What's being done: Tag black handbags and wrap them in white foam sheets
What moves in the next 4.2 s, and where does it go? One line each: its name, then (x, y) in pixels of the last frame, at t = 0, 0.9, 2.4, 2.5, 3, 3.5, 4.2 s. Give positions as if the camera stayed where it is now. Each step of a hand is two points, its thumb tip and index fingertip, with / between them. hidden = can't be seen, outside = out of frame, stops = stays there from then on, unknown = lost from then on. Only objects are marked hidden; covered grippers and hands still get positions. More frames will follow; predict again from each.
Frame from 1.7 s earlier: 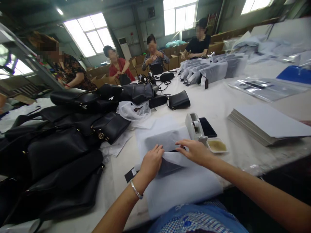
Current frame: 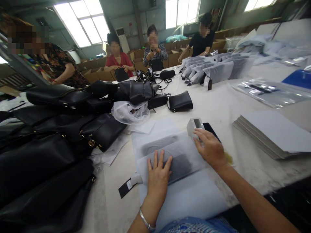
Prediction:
left hand: (168, 170)/(171, 157) (167, 170)/(171, 157) (167, 169)/(171, 157) (166, 169)/(170, 157) (166, 169)/(170, 157) (154, 162)/(158, 148) (148, 160)/(142, 144)
right hand: (196, 139)/(193, 132) (209, 157)/(206, 157) (205, 139)/(205, 141) (205, 143)/(204, 146) (210, 156)/(207, 156) (188, 159)/(185, 160) (155, 148)/(146, 134)

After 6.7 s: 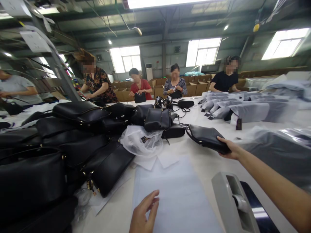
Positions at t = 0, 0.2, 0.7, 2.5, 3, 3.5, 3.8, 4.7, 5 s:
black handbag with gold zipper: (208, 138) (220, 139) outside (184, 229) (183, 225) outside outside outside outside
small white foam piece: hidden hidden hidden (163, 164) (161, 153) (145, 154) outside outside outside
left hand: (157, 203)/(158, 192) (161, 200)/(162, 187) outside outside (175, 170)/(172, 156) (137, 159)/(140, 150) outside outside outside
right hand: (219, 134)/(217, 143) (242, 143)/(227, 149) outside outside outside unknown

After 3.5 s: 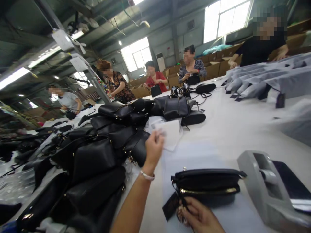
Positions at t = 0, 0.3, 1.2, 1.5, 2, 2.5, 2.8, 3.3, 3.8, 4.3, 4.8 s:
black handbag with gold zipper: (206, 188) (207, 191) (205, 193) (206, 194) (206, 192) (206, 191) (206, 192) (206, 196) (205, 194) (203, 193) (201, 190)
small white foam piece: (168, 134) outside outside (198, 224) (189, 219) (184, 223) (178, 224) (176, 232) (178, 220) outside (179, 232)
left hand: (162, 137)/(163, 131) (158, 231)/(161, 217) (178, 212)/(183, 209) (178, 219)/(183, 217) (164, 215)/(165, 212) (180, 219)/(182, 213) (180, 220)/(183, 219) (176, 221)/(181, 226) (177, 229)/(175, 205) (176, 231)/(176, 208) (183, 229)/(186, 227)

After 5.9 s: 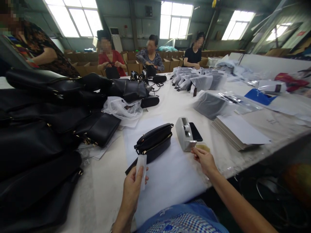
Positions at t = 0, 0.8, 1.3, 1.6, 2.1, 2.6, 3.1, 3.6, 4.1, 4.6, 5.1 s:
black handbag with gold zipper: (155, 142) (161, 142) (159, 141) (158, 141) (156, 140) (157, 141) (154, 142) (154, 141) (156, 141) stops
small white foam piece: (141, 170) (138, 175) (139, 176) (140, 176) (142, 177) (142, 176) (144, 173) (144, 173) (141, 176) (138, 178) (139, 175)
right hand: (192, 149)/(192, 151) (143, 164)/(148, 171) unknown

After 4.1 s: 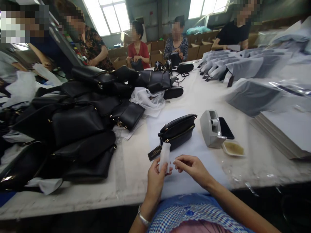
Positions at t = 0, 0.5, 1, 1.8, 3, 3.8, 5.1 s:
black handbag with gold zipper: (178, 131) (179, 132) (179, 132) (179, 132) (179, 150) (180, 149) (180, 147)
small white foam piece: (165, 157) (165, 157) (165, 157) (146, 154) stops
large white foam sheet: (184, 154) (184, 154) (184, 154) (184, 154) (184, 154) (176, 128) (178, 154)
left hand: (168, 162)/(165, 157) (165, 161)/(165, 158) (167, 160)/(167, 156) (160, 153)/(152, 144) (156, 133)/(159, 131) (161, 116)/(160, 117) (183, 161)/(187, 151)
right hand: (176, 161)/(175, 164) (166, 159)/(171, 165) (168, 159)/(164, 161) (185, 131)/(183, 121) (195, 138)/(188, 133) (174, 115)/(173, 116) (207, 179)/(200, 171)

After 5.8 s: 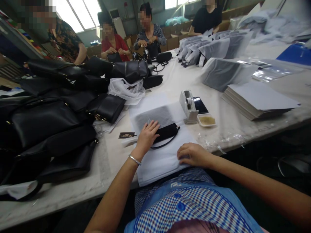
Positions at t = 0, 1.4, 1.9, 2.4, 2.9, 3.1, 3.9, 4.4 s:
large white foam sheet: (159, 139) (154, 122) (154, 122) stops
left hand: (158, 134)/(161, 126) (154, 128)/(156, 129) (150, 128)/(152, 128) (151, 125)/(151, 119) (158, 128)/(162, 123) (157, 128)/(162, 122) stops
right hand: (180, 162)/(179, 160) (162, 125)/(162, 122) (164, 123)/(162, 124) (161, 119)/(162, 120) (163, 116)/(162, 116) (173, 109)/(170, 106) (195, 111)/(193, 114) (191, 116)/(192, 118)

